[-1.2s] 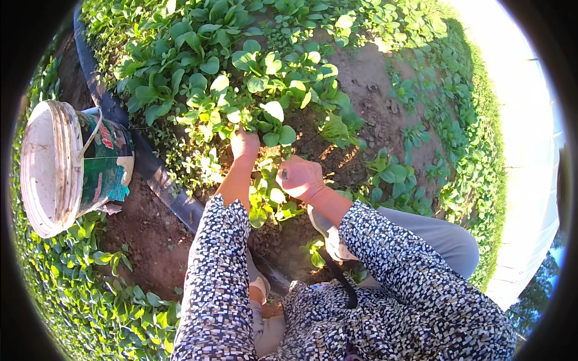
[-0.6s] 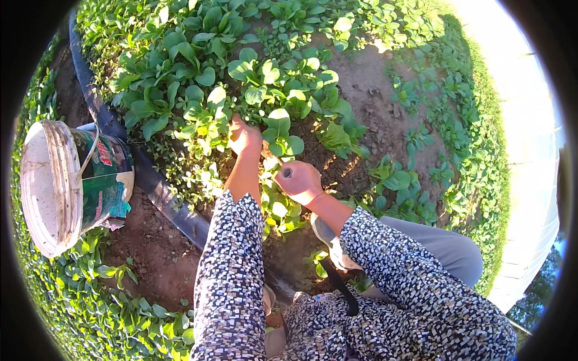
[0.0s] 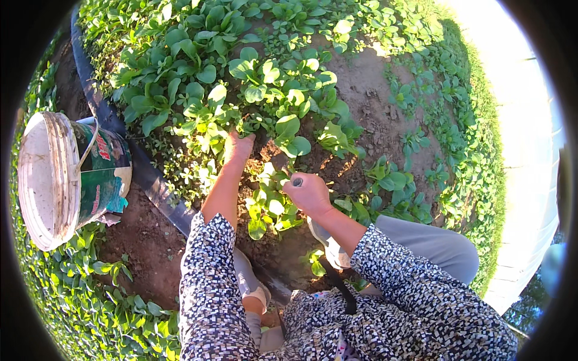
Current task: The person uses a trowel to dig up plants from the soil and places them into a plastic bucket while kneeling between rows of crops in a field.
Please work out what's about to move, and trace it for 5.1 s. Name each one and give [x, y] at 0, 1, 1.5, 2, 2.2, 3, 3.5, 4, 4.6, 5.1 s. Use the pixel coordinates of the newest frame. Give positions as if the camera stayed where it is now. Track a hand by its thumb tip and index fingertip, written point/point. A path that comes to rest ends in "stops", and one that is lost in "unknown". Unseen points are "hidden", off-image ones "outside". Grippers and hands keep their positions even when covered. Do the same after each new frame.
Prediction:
small metal trowel: [291, 173] [292, 172] [296, 157] [287, 143] [287, 139] [284, 135] [266, 138] [283, 144] [313, 123] [310, 162]
bunch of small green weeds: hidden hidden hidden hidden hidden [225, 134] [213, 111] [210, 111] [204, 118] [223, 143]
left hand: [253, 135]/[237, 129] [275, 130]/[263, 116] [244, 109]/[240, 106] [266, 106]/[259, 101] [265, 108]/[260, 109] [241, 131]/[232, 127] [244, 101]/[229, 95] [225, 107]/[212, 116] [221, 118]/[215, 119] [223, 155]/[214, 142]
right hand: [286, 185]/[292, 189] [287, 180]/[293, 184] [293, 170]/[298, 176] [284, 154]/[289, 159] [284, 154]/[287, 154] [301, 145]/[303, 150] [265, 148]/[271, 153] [287, 154]/[289, 155] [334, 138]/[344, 138] [336, 190]/[344, 195]

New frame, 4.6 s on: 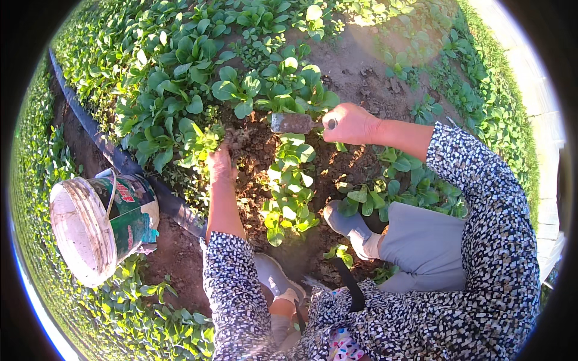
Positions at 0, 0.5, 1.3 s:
small metal trowel: [302, 124] [308, 164] [312, 151]
bunch of small green weeds: [207, 142] [233, 158] [140, 191]
left hand: [222, 138]/[219, 138] [236, 169]/[224, 159] [161, 196]/[146, 181]
right hand: [327, 133]/[339, 130] [341, 186]/[351, 189] [339, 176]/[348, 179]

